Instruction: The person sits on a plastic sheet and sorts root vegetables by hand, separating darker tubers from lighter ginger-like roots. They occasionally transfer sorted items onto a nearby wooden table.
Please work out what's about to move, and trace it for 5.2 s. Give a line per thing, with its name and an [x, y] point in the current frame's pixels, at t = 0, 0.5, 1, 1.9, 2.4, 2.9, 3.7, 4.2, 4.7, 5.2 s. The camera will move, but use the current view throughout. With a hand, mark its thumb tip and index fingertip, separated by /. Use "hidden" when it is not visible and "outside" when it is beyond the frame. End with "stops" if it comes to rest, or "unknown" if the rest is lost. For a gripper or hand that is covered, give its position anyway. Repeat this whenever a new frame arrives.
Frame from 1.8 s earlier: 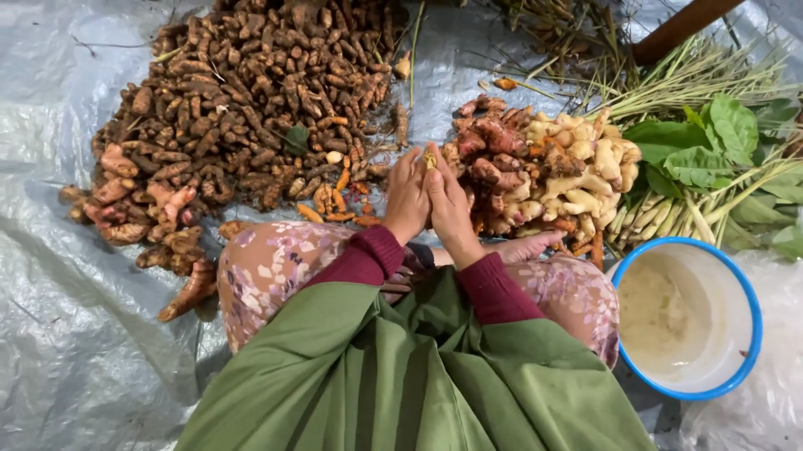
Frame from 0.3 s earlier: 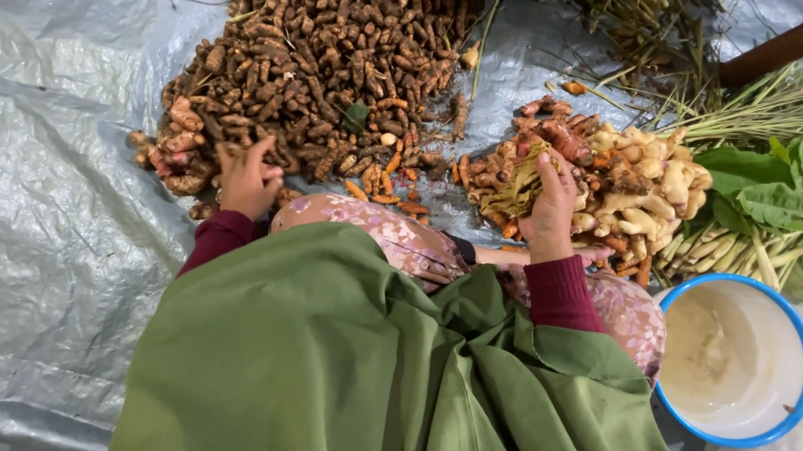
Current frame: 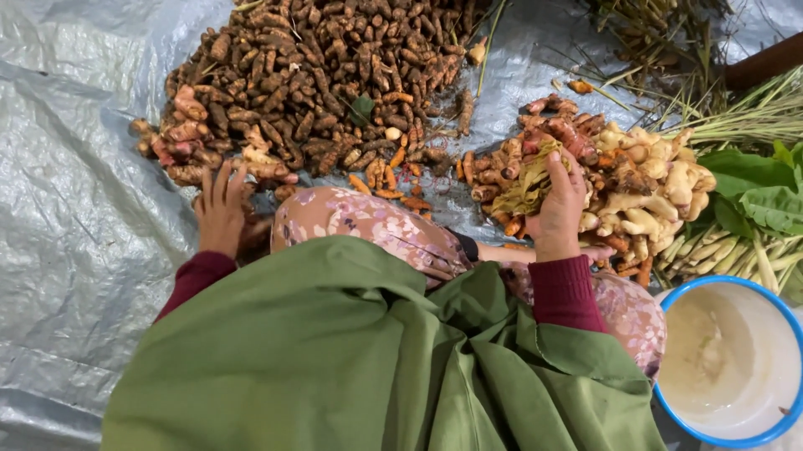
yellow-green wiping cloth: [527, 183] [523, 183] [529, 181] [517, 170] [527, 148] [525, 172] [530, 177] [541, 160] [550, 181] [508, 183]
thick elongated pink galangal root: hidden hidden hidden [361, 79] [508, 128] [514, 171] [506, 130] [506, 191] [524, 151] [483, 125]
left hand: [241, 196]/[243, 168] [310, 160]/[299, 137] [246, 195]/[258, 173] [374, 109]/[348, 55] [489, 95]/[501, 121] [507, 156]/[498, 171] [485, 126]/[476, 122] [513, 168]/[505, 169] [524, 174]/[504, 135] [469, 124]/[480, 111]
right hand: [561, 160]/[559, 150] [558, 157]/[556, 149] [562, 155]/[560, 146] [541, 160]/[548, 146] [538, 156]/[560, 121] [533, 156]/[529, 156] [544, 155]/[544, 133] [540, 152]/[548, 132] [558, 149]/[545, 156] [486, 177]/[493, 153]

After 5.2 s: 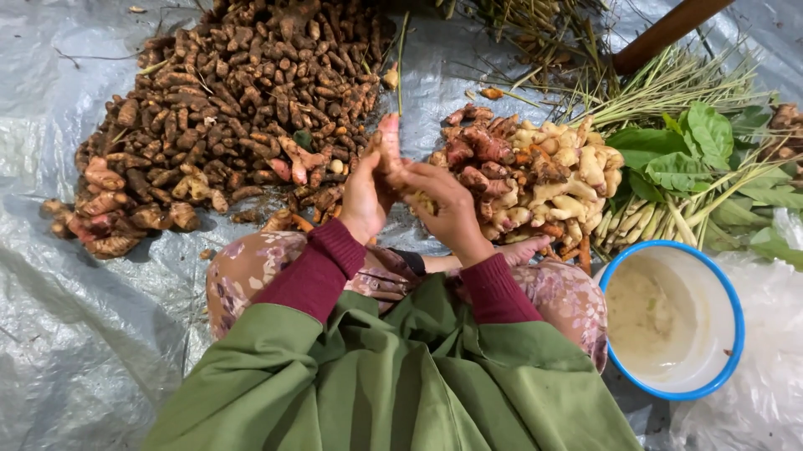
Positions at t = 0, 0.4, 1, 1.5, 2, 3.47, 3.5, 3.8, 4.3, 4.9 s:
yellow-green wiping cloth: [423, 200] [424, 191] [462, 216] [529, 192] [533, 180] [452, 177] [454, 174] [487, 167] [488, 168] [427, 171]
thick elongated pink galangal root: [389, 150] [406, 200] [433, 186] [506, 150] [501, 169] [517, 169] stops
branched pink galangal root: [299, 159] [299, 159] [299, 159] [299, 159] [299, 159] [299, 159] [299, 159] [299, 159] [302, 168] [420, 167]
left hand: [379, 150]/[390, 136] [398, 173]/[409, 180] [425, 182]/[426, 184] [413, 180]/[420, 168] [429, 212]/[433, 201] [407, 171]/[420, 172] [408, 171]/[420, 172] [410, 176]/[418, 174] [304, 174]/[306, 156] [416, 159]/[425, 174]
right hand: [402, 198]/[402, 175] [412, 186]/[417, 148] [446, 179]/[444, 177] [535, 148]/[545, 135] [515, 175]/[539, 157] [441, 177]/[438, 164] [446, 169]/[444, 156] [484, 145]/[480, 135] [502, 138]/[513, 122] [420, 173]/[430, 140]

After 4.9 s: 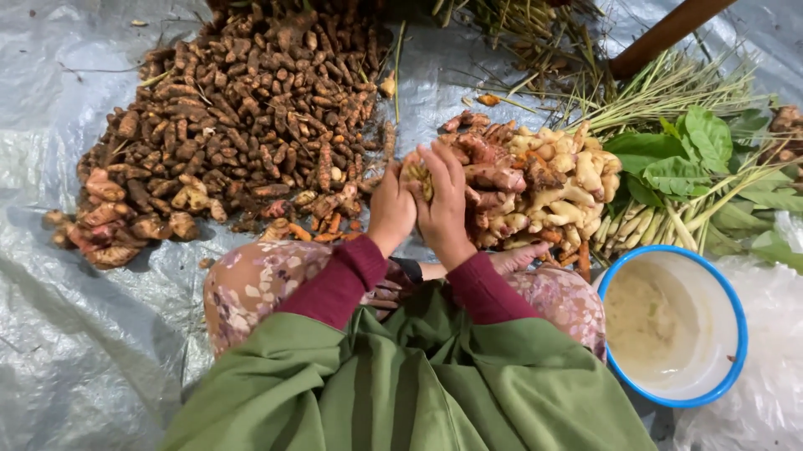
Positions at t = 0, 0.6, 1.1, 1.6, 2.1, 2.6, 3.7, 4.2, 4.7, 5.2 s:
yellow-green wiping cloth: [419, 178] [425, 191] [448, 189] [432, 187] [425, 176] [450, 190] [420, 200] [434, 182] [442, 193] [456, 179]
branched pink galangal root: [408, 175] [405, 182] [397, 174] [398, 157] [408, 188] [419, 187] [396, 169] [408, 166] [417, 168] [417, 184]
left hand: [408, 166]/[418, 181] [406, 179]/[413, 196] [427, 171]/[400, 158] [395, 164]/[412, 149] [405, 166]/[412, 178] [411, 180]/[413, 194] [397, 165]/[407, 171] [406, 171]/[425, 192] [427, 183]/[425, 172] [443, 200]/[431, 181]
right hand: [413, 180]/[421, 147] [411, 194]/[411, 167] [434, 186]/[440, 182] [409, 178]/[417, 169] [406, 165]/[411, 130] [461, 151]/[445, 141] [403, 202]/[401, 188] [422, 175]/[427, 159] [438, 149]/[432, 156] [440, 160]/[444, 165]

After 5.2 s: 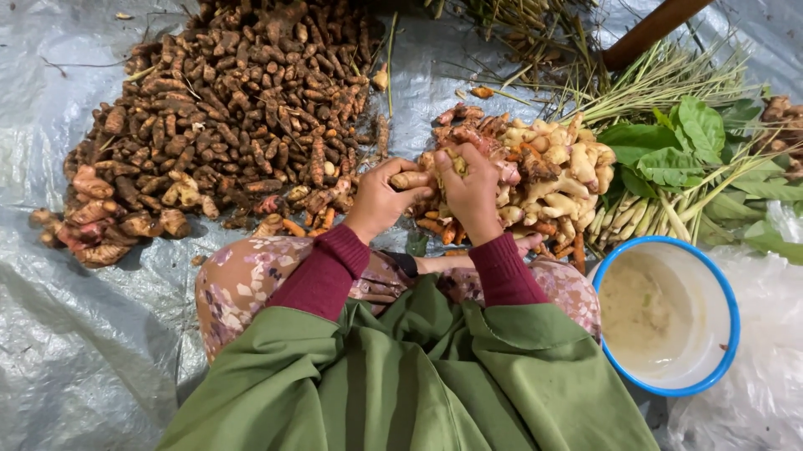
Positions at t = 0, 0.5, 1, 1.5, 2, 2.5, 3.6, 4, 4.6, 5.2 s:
yellow-green wiping cloth: [453, 173] [428, 191] [410, 191] [429, 184] [420, 181] [443, 186] [515, 148] [548, 140] [465, 192] [458, 196]
branched pink galangal root: [413, 178] [407, 165] [391, 182] [404, 200] [399, 187] [413, 199] [500, 128] stops
left hand: [440, 194]/[428, 175] [397, 156]/[399, 143] [391, 164]/[395, 179] [412, 163]/[405, 172] [391, 153]/[404, 148] [407, 174]/[400, 129] [428, 202]/[433, 184] [427, 197]/[431, 183] [413, 191]/[419, 176] [310, 154]/[308, 160]
right hand: [436, 154]/[440, 159] [410, 179]/[424, 144] [397, 183]/[404, 157] [455, 151]/[440, 149] [413, 174]/[407, 149] [421, 177]/[426, 179] [514, 156]/[509, 142] [525, 138]/[544, 121] [438, 199]/[432, 173] [438, 196]/[436, 165]

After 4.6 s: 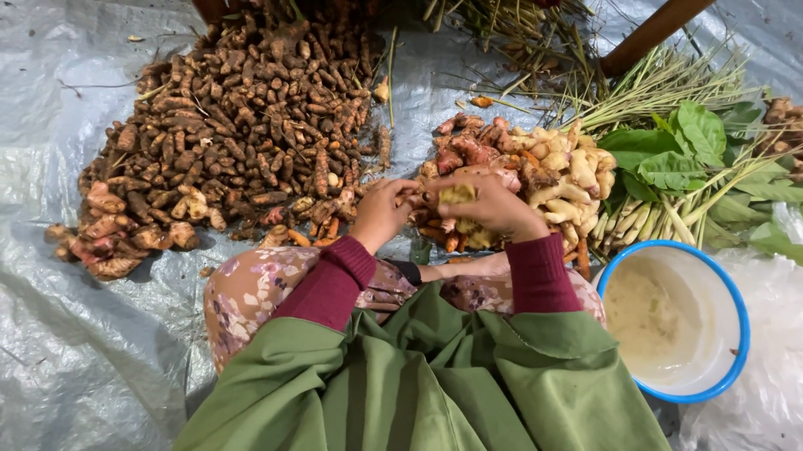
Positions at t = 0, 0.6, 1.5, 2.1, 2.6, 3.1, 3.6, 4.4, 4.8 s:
yellow-green wiping cloth: [462, 203] [455, 207] [473, 174] [433, 192] [402, 196] [412, 191] [409, 202] [425, 194] [448, 177]
knobby reddish-brown galangal root: [333, 209] [333, 209] [364, 179] [410, 198] [385, 181] [396, 212] [379, 185] [405, 218] [416, 195]
left hand: [412, 203]/[417, 188] [311, 169]/[310, 174] [364, 181]/[357, 190] [416, 213]/[407, 213] [368, 170]/[356, 165] [381, 188]/[412, 170] [367, 180]/[378, 168] [389, 175]/[409, 174] [406, 187]/[419, 192]
right hand: [435, 210]/[429, 185] [435, 207]/[433, 178] [495, 157]/[486, 156] [431, 187]/[437, 200] [394, 199]/[398, 183] [407, 190]/[416, 184] [401, 199]/[404, 169] [427, 183]/[424, 182] [455, 162]/[462, 132]

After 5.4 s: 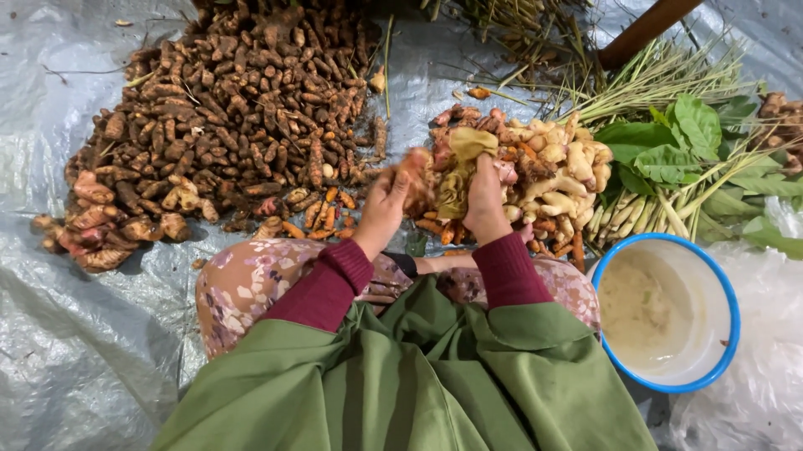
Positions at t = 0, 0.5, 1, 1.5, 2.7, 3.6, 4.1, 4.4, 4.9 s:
yellow-green wiping cloth: [462, 165] [427, 182] [438, 167] [417, 199] [532, 185] [464, 177] [460, 183] [452, 183] [449, 163]
knobby reddish-brown galangal root: [413, 178] [417, 182] [368, 165] [368, 159] [507, 146] stops
knobby yellowish galangal root: [182, 193] [182, 193] [182, 193] [182, 193] [182, 193] [182, 193] [179, 154] [216, 195] [401, 146]
left hand: [408, 174]/[419, 185] [422, 188]/[420, 167] [384, 160]/[367, 171] [388, 157]/[383, 146] [433, 221]/[438, 214] [390, 195]/[397, 192] [203, 147]/[188, 149] [223, 181]/[199, 179] [413, 158]/[409, 142]
right hand: [444, 138]/[441, 130] [434, 169]/[427, 170] [456, 158]/[453, 131] [431, 171]/[418, 179] [526, 154]/[532, 156] [470, 157]/[464, 168] [461, 162]/[456, 170] [454, 173]/[455, 169] [453, 163]/[476, 137]

